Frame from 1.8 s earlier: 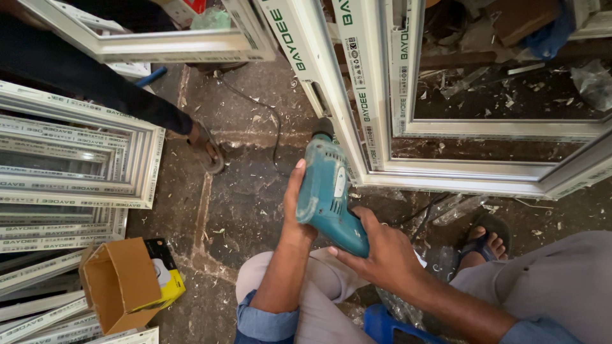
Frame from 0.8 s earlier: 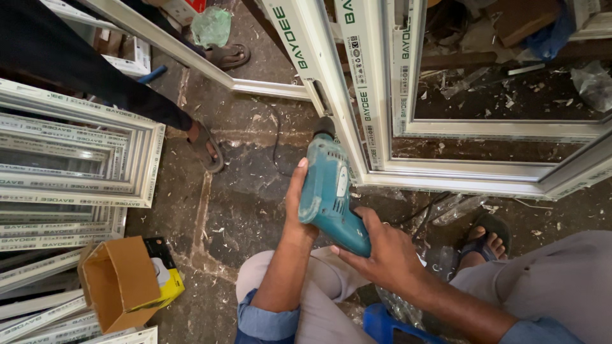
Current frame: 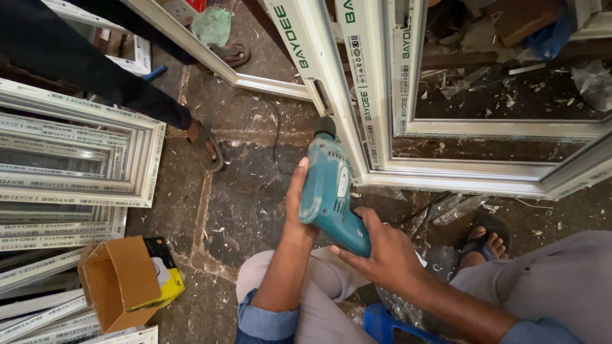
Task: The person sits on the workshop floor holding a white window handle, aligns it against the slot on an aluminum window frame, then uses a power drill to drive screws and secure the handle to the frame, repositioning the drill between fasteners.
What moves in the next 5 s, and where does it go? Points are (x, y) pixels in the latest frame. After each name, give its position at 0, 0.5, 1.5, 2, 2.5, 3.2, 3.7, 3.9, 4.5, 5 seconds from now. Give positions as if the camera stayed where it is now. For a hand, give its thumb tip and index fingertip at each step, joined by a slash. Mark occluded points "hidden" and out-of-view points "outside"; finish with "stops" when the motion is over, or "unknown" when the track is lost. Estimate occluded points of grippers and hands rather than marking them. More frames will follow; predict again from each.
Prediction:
teal power drill: (328, 189) (329, 188) (327, 189) (330, 199) (331, 240) (339, 281) (332, 287) (333, 283) (335, 280) (320, 288)
white window frame with slot: (331, 96) (331, 96) (331, 96) (331, 96) (301, 146) (301, 163) (313, 151) (322, 151) (324, 140) (334, 99)
left hand: (301, 164)/(327, 163) (302, 162)/(329, 162) (302, 163)/(324, 160) (308, 164)/(318, 165) (295, 161)/(262, 127) (333, 152)/(319, 115) (322, 138)/(299, 99) (316, 134)/(285, 95) (320, 120)/(261, 93) (281, 143)/(274, 131)
right hand: (335, 250)/(356, 208) (337, 248)/(357, 208) (336, 251)/(358, 209) (338, 264)/(359, 213) (368, 314)/(366, 252) outside/(384, 292) outside/(373, 296) outside/(372, 291) outside/(364, 288) outside/(358, 293)

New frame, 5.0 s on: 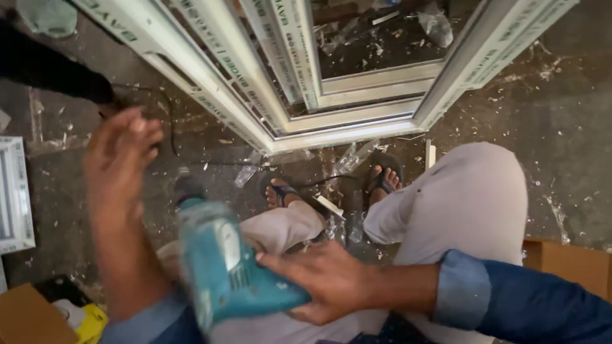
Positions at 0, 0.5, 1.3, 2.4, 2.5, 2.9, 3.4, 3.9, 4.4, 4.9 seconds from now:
teal power drill: (222, 263) (194, 291) (193, 238) (151, 246) (150, 238) (158, 247) (152, 251) (149, 250) (154, 243) (176, 234)
white window handle: (430, 154) (430, 154) (430, 154) (533, 22) (487, 31) (478, 79) (464, 79) outside outside hidden
left hand: (141, 125)/(135, 115) (87, 296)/(168, 216) (288, 187)/(306, 169) (67, 270)/(97, 223) (67, 262)/(94, 219) (74, 271)/(101, 228) (71, 275)/(98, 230) (60, 266)/(90, 227) (72, 215)/(109, 205) (59, 233)/(95, 206)
right hand: (291, 309)/(261, 254) (279, 280)/(236, 274) (418, 173)/(437, 176) outside outside (523, 6)/outside (512, 6)/(456, 47) outside outside outside

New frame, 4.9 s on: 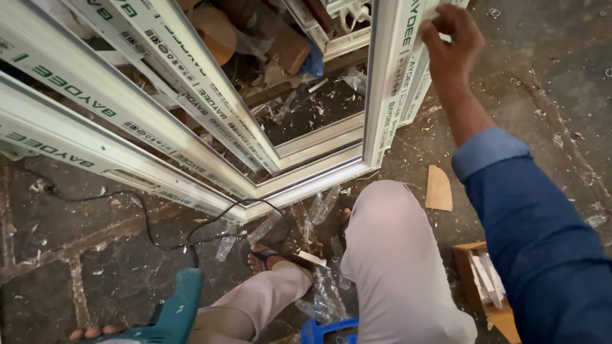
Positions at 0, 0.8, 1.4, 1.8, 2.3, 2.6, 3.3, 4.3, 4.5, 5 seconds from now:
teal power drill: (158, 330) outside (214, 207) (248, 206) (232, 215) (231, 224) (223, 235) stops
left hand: outside/(69, 321) outside/(67, 338) (132, 208)/(163, 193) (212, 190)/(221, 185) (191, 197)/(209, 193) (193, 200)/(211, 199) (176, 209)/(205, 208) (175, 213)/(197, 209) (175, 212)/(197, 208) (181, 213)/(203, 211)
right hand: (423, 16)/(438, 7) (352, 194)/(351, 160) (251, 242)/(247, 221) (267, 245)/(267, 226) (260, 260)/(255, 229) (252, 265)/(254, 240) (271, 267)/(260, 233) (270, 268)/(254, 232) (273, 267)/(256, 231) (258, 273)/(252, 236)

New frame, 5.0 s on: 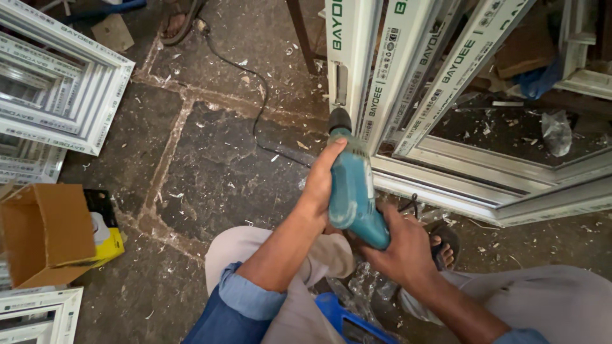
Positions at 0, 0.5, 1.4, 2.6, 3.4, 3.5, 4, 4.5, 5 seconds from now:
right hand: (359, 240)/(376, 205) (354, 237)/(375, 204) (369, 248)/(380, 204) (368, 243)/(380, 204) (368, 244)/(380, 201) (368, 241)/(381, 203) (366, 239)/(378, 202) (368, 243)/(379, 202) (366, 245)/(375, 204)

